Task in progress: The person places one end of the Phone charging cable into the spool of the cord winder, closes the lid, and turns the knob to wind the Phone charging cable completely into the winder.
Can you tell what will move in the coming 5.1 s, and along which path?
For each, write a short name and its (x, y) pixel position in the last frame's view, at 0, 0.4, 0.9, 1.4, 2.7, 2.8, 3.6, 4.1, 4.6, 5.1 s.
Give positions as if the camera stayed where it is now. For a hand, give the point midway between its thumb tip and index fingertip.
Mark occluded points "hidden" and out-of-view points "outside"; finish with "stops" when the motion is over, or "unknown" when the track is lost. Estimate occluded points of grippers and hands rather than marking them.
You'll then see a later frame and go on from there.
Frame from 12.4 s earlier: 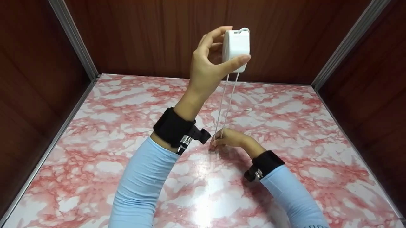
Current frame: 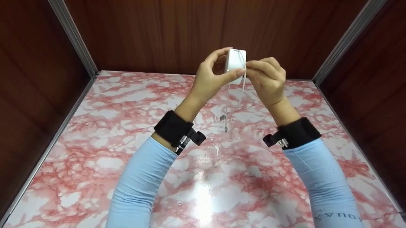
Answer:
white cord winder: (236, 65) (237, 66) (232, 68) (231, 68) (233, 69) (234, 70) (232, 71) stops
white phone charging cable: (237, 101) (239, 101) (234, 100) (227, 97) (228, 94) (228, 94) (247, 91) (236, 91) (232, 88) (232, 88)
left hand: (240, 58) (240, 60) (236, 61) (235, 61) (237, 62) (237, 62) (236, 65) stops
right hand: (247, 66) (249, 66) (245, 68) (241, 70) (245, 68) (245, 69) (241, 73) (242, 72) (244, 71) (248, 68)

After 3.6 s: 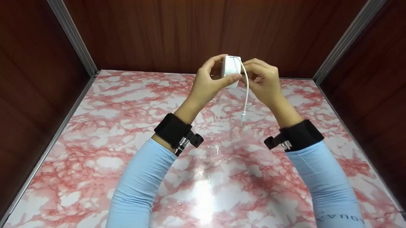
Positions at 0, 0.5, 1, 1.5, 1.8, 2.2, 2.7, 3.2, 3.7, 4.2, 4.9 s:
white phone charging cable: (247, 91) (236, 90) (232, 87) stops

